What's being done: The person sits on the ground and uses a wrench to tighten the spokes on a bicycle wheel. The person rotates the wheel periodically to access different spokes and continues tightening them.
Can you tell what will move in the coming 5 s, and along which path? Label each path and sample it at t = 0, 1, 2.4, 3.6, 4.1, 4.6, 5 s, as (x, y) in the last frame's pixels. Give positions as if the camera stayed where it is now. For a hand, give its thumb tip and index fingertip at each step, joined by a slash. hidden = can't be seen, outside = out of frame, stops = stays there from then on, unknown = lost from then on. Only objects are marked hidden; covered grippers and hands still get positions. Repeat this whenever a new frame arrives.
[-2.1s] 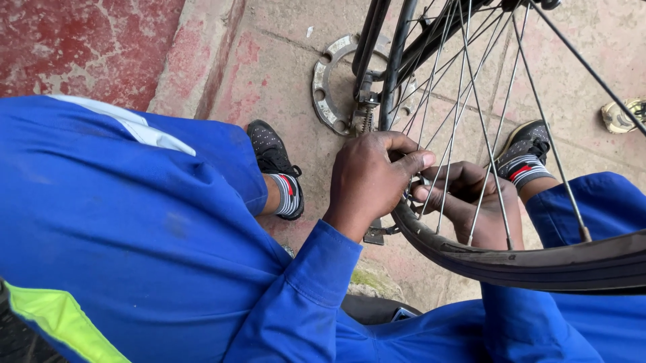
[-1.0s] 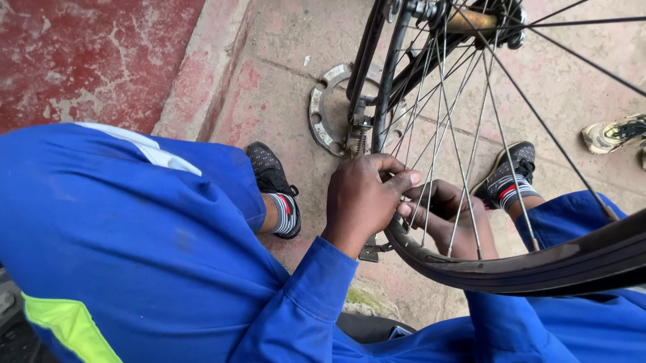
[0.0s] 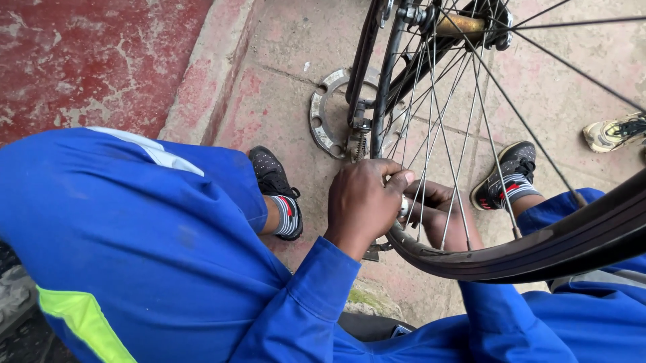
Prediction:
spoked bicycle wheel: (490, 126) (502, 132) (482, 127) (477, 127) (493, 132) (491, 139) (449, 139)
round metal spoke wrench: (404, 208) (403, 206) (407, 213) (401, 208) (413, 201) (397, 193) (399, 196)
left hand: (402, 178)/(402, 183) (403, 179)/(394, 184) (406, 174)/(404, 183) (407, 160)/(390, 171) (419, 170)/(419, 168) (421, 158)/(419, 164) (411, 176)/(418, 175)
right hand: (398, 201)/(398, 198) (402, 207)/(400, 196) (409, 201)/(412, 197) (402, 209)/(405, 204) (415, 197)/(424, 186) (408, 204)/(413, 200) (399, 218)/(404, 208)

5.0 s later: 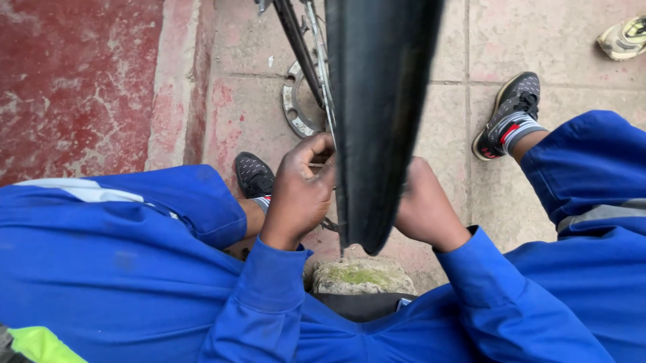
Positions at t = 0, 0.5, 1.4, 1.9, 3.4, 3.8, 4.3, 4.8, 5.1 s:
spoked bicycle wheel: (373, 106) (263, 114) (264, 112) (268, 110) (263, 94) (277, 80) (282, 81) (285, 86) (286, 89)
left hand: (346, 154)/(355, 151) (352, 156)/(350, 151) (357, 158)/(358, 158) (350, 152)/(350, 151) (350, 153)/(348, 153) (343, 161)/(340, 158) (346, 153)/(341, 155) (353, 157)/(347, 163) (350, 163)/(343, 172)
right hand: (361, 196)/(363, 185) (350, 191)/(346, 172) (355, 180)/(354, 170) (354, 187)/(356, 169) (359, 182)/(357, 175) (361, 187)/(355, 184) (363, 184)/(350, 160) (345, 193)/(351, 179) (355, 191)/(347, 176)

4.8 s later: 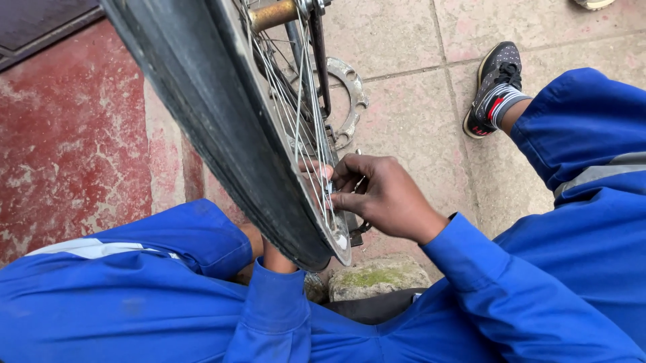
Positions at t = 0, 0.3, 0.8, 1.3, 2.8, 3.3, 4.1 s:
spoked bicycle wheel: (252, 116) (253, 119) (361, 116) (347, 116) (344, 111) (352, 96) (363, 88)
round metal spoke wrench: (330, 191) (333, 191) (334, 194) (337, 197) (346, 189) stops
left hand: (329, 169)/(327, 175) (327, 176)/(325, 184) (301, 181)/(309, 178) (290, 173)/(297, 166) (314, 175)/(321, 166) (315, 172)/(321, 168) (316, 170)/(321, 166)
right hand: (328, 204)/(333, 190) (338, 200)/(329, 187) (340, 193)/(344, 187) (343, 204)/(341, 187) (345, 184)/(346, 174) (343, 185)/(345, 177) (346, 187)/(342, 178)

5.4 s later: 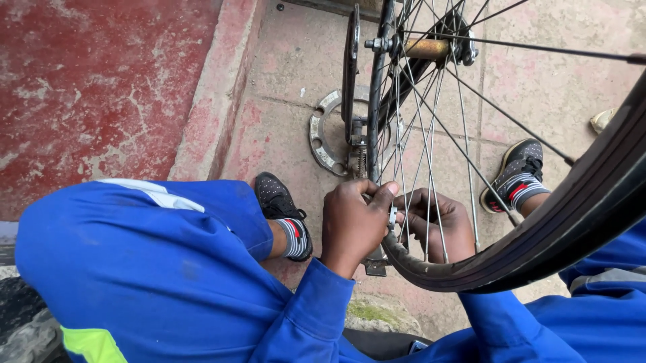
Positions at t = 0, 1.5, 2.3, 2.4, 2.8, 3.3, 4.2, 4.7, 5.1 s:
spoked bicycle wheel: (479, 136) (482, 137) (478, 136) (478, 139) (467, 141) stops
round metal spoke wrench: (393, 217) (398, 220) (408, 213) (406, 215) (403, 222) (401, 233) (391, 207) (387, 211) (394, 218)
left hand: (395, 188)/(390, 204) (396, 189)/(386, 205) (406, 181)/(404, 185) (407, 182)/(407, 186) (410, 183)/(405, 188) (411, 184)/(407, 188) (403, 184)/(396, 220) (404, 188)/(400, 208) (419, 216)/(393, 200)
right hand: (396, 215)/(399, 209) (404, 221)/(410, 202) (415, 210)/(421, 197) (405, 211)/(412, 200) (411, 212)/(407, 209) (394, 224)/(396, 220) (397, 225)/(399, 224) (399, 221)/(405, 219) (405, 217)/(399, 210)

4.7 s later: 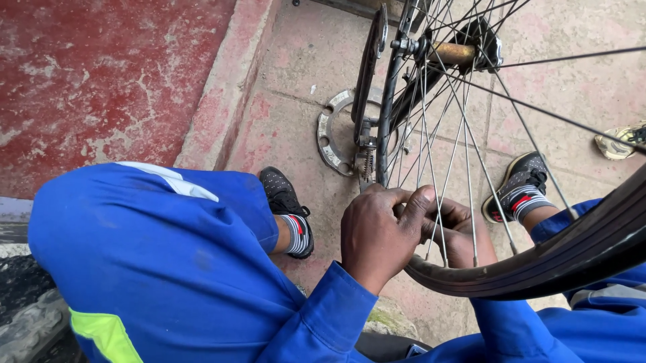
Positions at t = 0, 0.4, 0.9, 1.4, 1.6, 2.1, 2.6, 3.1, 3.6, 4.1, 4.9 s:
round metal spoke wrench: (403, 209) (408, 217) (406, 223) (412, 234) (411, 232) (411, 229) (410, 231) (412, 227) (413, 226) (405, 227) (418, 226)
left hand: (427, 186)/(417, 207) (438, 216)/(409, 199) (416, 246)/(402, 211) (397, 229)/(410, 219) (389, 228)/(398, 216) (381, 227)/(390, 218) (393, 239)/(407, 233) (394, 224)/(405, 216) (399, 211)/(409, 210) (400, 178)/(403, 167) (407, 181)/(418, 182)
right hand: (411, 220)/(418, 219) (418, 217)/(412, 210) (418, 234)/(409, 216) (416, 231)/(409, 213) (428, 229)/(414, 218) (424, 228)/(423, 205) (416, 226)/(416, 222) (415, 243)/(412, 229) (416, 236)/(412, 215) (415, 225)/(419, 217) (412, 218)/(416, 207)

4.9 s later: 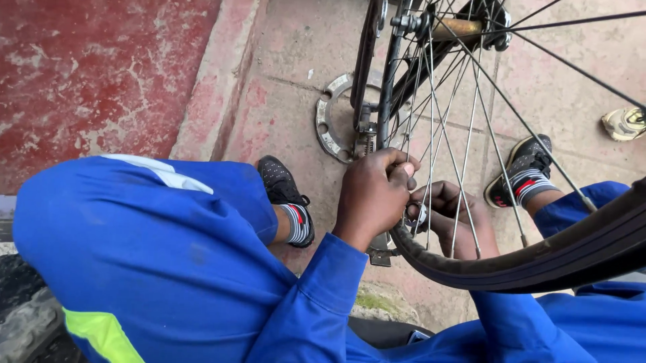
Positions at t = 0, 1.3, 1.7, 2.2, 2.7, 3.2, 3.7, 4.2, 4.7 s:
left hand: (405, 169)/(416, 171) (404, 172)/(410, 178) (405, 166)/(403, 186) (411, 171)/(411, 193) (408, 174)/(405, 196) (412, 176)/(413, 200) (409, 172)/(399, 197) (412, 187)/(398, 202) (403, 184)/(400, 182)
right hand: (411, 208)/(415, 197) (410, 214)/(408, 205) (416, 226)/(407, 200) (408, 212)/(416, 200) (406, 231)/(404, 209) (410, 221)/(412, 215) (399, 228)/(404, 210) (409, 213)/(412, 204) (407, 219)/(403, 205)

